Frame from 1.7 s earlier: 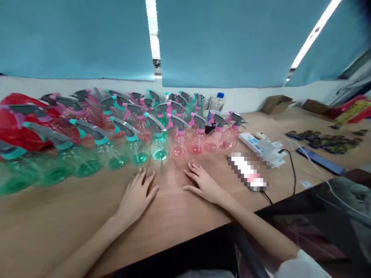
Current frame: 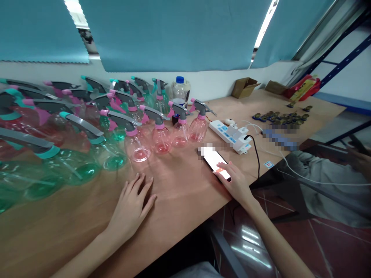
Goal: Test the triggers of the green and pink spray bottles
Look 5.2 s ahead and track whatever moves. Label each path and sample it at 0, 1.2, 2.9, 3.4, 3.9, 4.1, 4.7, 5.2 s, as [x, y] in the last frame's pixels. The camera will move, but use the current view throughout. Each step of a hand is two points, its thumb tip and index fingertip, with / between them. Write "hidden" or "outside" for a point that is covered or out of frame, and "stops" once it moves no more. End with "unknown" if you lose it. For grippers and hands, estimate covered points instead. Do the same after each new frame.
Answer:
green spray bottle with grey and teal trigger: outside outside outside [58, 229] [49, 230] [40, 234] [38, 235] [37, 236]
left hand: [154, 195]/[152, 180] [40, 254]/[52, 226] outside [80, 210]/[41, 181] [74, 196]/[74, 179] [64, 200]/[69, 182] [65, 202]/[74, 189] [65, 202]/[73, 193]
right hand: [217, 173]/[216, 166] [182, 184]/[181, 177] outside [81, 252]/[84, 200] [89, 254]/[89, 195] [103, 240]/[92, 196] [110, 231]/[103, 202] [110, 230]/[103, 201]

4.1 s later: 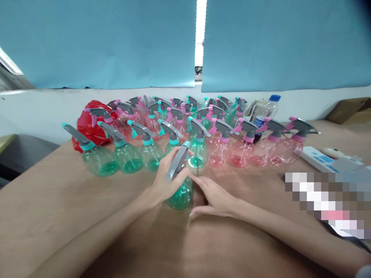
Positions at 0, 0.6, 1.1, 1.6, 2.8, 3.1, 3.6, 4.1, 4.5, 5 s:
left hand: [186, 168]/[191, 156] [187, 169]/[193, 162] [189, 169]/[193, 165] [190, 168]/[197, 155] [189, 173]/[197, 154] [189, 174]/[197, 154] [191, 172]/[195, 163] [191, 173]/[199, 154] [190, 174]/[199, 151] [190, 174]/[196, 151]
right hand: [191, 217]/[187, 175] [193, 213]/[188, 184] [194, 212]/[188, 184] [194, 210]/[187, 184] [194, 206]/[189, 182] [194, 206]/[188, 182] [194, 206]/[188, 182] [194, 206]/[189, 183] [194, 203]/[190, 183] [195, 203]/[189, 183]

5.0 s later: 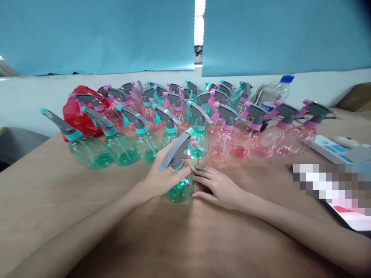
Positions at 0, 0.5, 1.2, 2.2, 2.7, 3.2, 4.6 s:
left hand: [188, 166]/[195, 140] [189, 164]/[197, 142] [186, 165]/[191, 152] [188, 164]/[197, 139] [187, 167]/[196, 147] [190, 167]/[199, 142] [190, 166]/[199, 151]
right hand: [194, 197]/[188, 176] [194, 196]/[187, 176] [194, 197]/[188, 176] [195, 194]/[190, 176] [208, 191]/[203, 174] stops

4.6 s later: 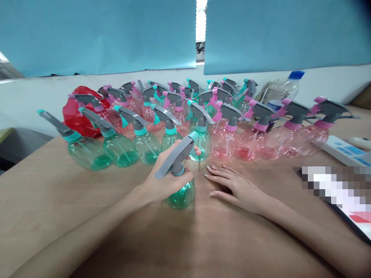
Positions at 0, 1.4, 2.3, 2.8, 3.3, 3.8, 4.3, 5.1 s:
green spray bottle with grey and teal trigger: [180, 181] [179, 183] [180, 182] [176, 185] [163, 191] [36, 208] [30, 171] [42, 160]
green spray bottle with grey and teal trigger: [85, 146] [85, 146] [85, 146] [85, 146] [85, 146] [85, 146] [85, 155] [86, 164]
left hand: [190, 169]/[200, 154] [190, 171]/[194, 152] [196, 169]/[197, 146] [195, 185]/[182, 137] [165, 218]/[160, 183] [21, 227]/[19, 197] [22, 178]/[29, 158] unknown
right hand: [212, 196]/[203, 176] [212, 195]/[204, 176] [212, 196]/[204, 176] [211, 195]/[203, 178] [188, 172]/[188, 169] [61, 178]/[74, 157] [58, 167]/[77, 145] [44, 177]/[88, 149]

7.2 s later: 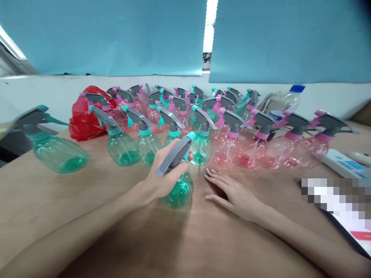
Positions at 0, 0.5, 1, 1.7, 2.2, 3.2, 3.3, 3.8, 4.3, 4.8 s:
left hand: [188, 164]/[191, 158] [192, 164]/[201, 151] [191, 165]/[201, 154] [189, 168]/[200, 153] [189, 170]/[192, 164] [189, 165]/[197, 147] [189, 165]/[198, 147] [189, 165]/[194, 160] [190, 165]/[195, 154] [187, 165]/[194, 156]

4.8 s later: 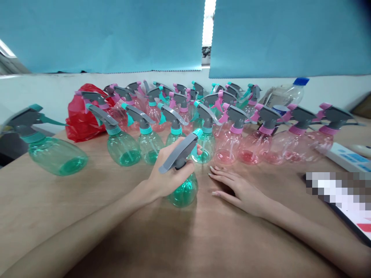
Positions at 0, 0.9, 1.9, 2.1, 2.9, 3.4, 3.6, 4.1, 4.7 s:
left hand: [192, 162]/[200, 153] [193, 161]/[199, 151] [193, 163]/[199, 150] [192, 163]/[200, 150] [190, 162]/[198, 152] [192, 161]/[199, 144] [192, 162]/[199, 142] [193, 161]/[197, 151] [190, 161]/[197, 150]

